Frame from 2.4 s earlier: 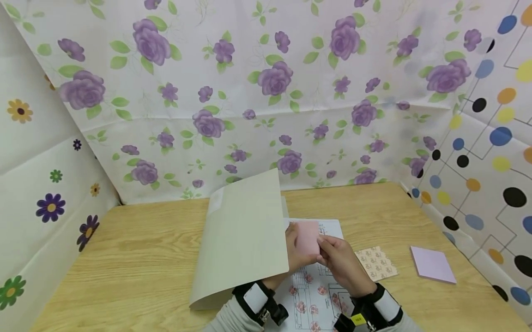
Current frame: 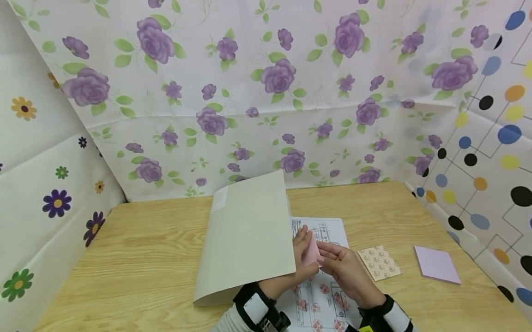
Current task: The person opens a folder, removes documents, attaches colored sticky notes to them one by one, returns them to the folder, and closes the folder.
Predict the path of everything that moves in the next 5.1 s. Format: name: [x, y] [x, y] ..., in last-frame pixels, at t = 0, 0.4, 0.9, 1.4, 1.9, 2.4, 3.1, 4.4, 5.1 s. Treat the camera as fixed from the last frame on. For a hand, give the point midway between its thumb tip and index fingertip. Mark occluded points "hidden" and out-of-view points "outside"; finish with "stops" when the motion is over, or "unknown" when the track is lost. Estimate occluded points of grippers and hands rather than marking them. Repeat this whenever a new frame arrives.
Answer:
beige folder: [247, 236] [247, 237] [247, 237] [245, 235] [241, 231] [238, 228] stops
pink sticky note pad: [313, 250] [312, 252] [309, 250] [310, 250] [314, 247] [314, 246] [324, 243] [412, 248] [415, 250]
pink sticky note: hidden hidden hidden [306, 250] [306, 250] [292, 241] [279, 228] stops
left hand: [311, 245] [308, 243] [303, 237] [303, 231] [297, 227] [289, 221] [274, 214] stops
right hand: [312, 247] [307, 247] [305, 246] [311, 247] [317, 245] [323, 244] [337, 242] [421, 251] unknown

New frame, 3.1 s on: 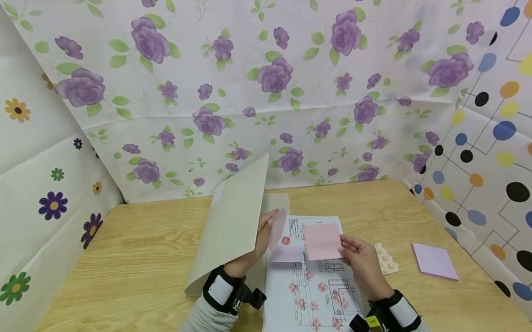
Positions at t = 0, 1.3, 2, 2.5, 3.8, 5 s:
beige folder: [230, 226] [231, 226] [233, 226] [235, 227] [241, 232] [243, 234]
pink sticky note pad: [322, 242] [410, 245] [413, 247] stops
pink sticky note: [277, 228] [274, 227] [276, 226] [284, 228] [313, 248] [323, 273]
left hand: [272, 213] [269, 216] [273, 215] [285, 218] [312, 246] [305, 259]
right hand: [336, 240] [419, 248] unknown

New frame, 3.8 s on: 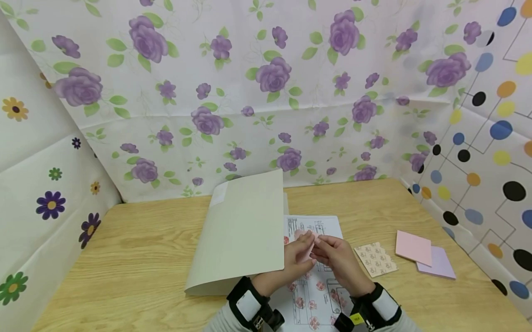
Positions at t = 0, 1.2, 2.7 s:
pink sticky note: [311, 247] [321, 272] [321, 276]
left hand: [311, 245] [304, 258] unknown
right hand: [308, 236] [324, 261] [326, 262]

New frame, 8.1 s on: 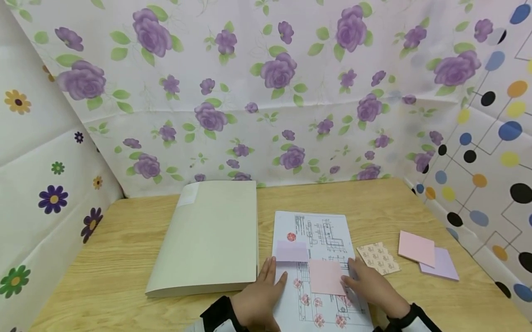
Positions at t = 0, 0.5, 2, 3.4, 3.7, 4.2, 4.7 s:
stapled technical drawings: [317, 268] [317, 268] [318, 269] [316, 267] [314, 267] [307, 268] [299, 264]
pink sticky note: [327, 278] [327, 278] [327, 278] [317, 267] hidden hidden hidden
left hand: [283, 299] [282, 300] [282, 289] [303, 278] [309, 264] [295, 266] [259, 246]

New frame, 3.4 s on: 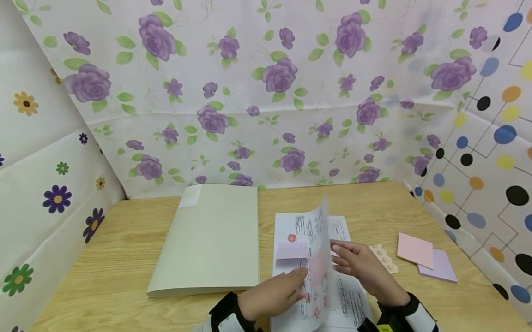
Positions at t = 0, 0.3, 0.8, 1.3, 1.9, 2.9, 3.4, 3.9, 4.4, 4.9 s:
stapled technical drawings: [316, 268] [314, 268] [308, 268] [302, 264] [306, 263] [304, 264] [304, 262] [307, 260] [310, 264] [310, 264]
left hand: [303, 278] [309, 265] [295, 266] [260, 246] [223, 241] [204, 247] [203, 247] [199, 242] [201, 240] [206, 241]
right hand: [328, 242] [311, 244] [304, 253] [321, 245] [338, 244] [366, 242] [370, 243] [373, 265] stops

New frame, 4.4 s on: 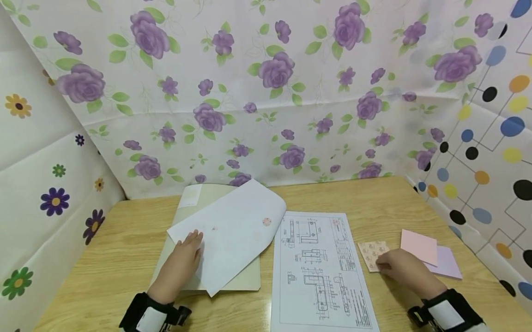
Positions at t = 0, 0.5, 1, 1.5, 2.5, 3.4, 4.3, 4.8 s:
blue sticky note pad with patterned back: [373, 255] [374, 254] [363, 241] [327, 238] [302, 252] [289, 245] [295, 243] [297, 242]
left hand: [200, 240] [205, 241] [223, 238] [267, 234] [295, 238] [284, 241] [297, 245] [295, 244]
right hand: [373, 267] [373, 264] [373, 239] [343, 235] [311, 243] [312, 233] [296, 241] [297, 242]

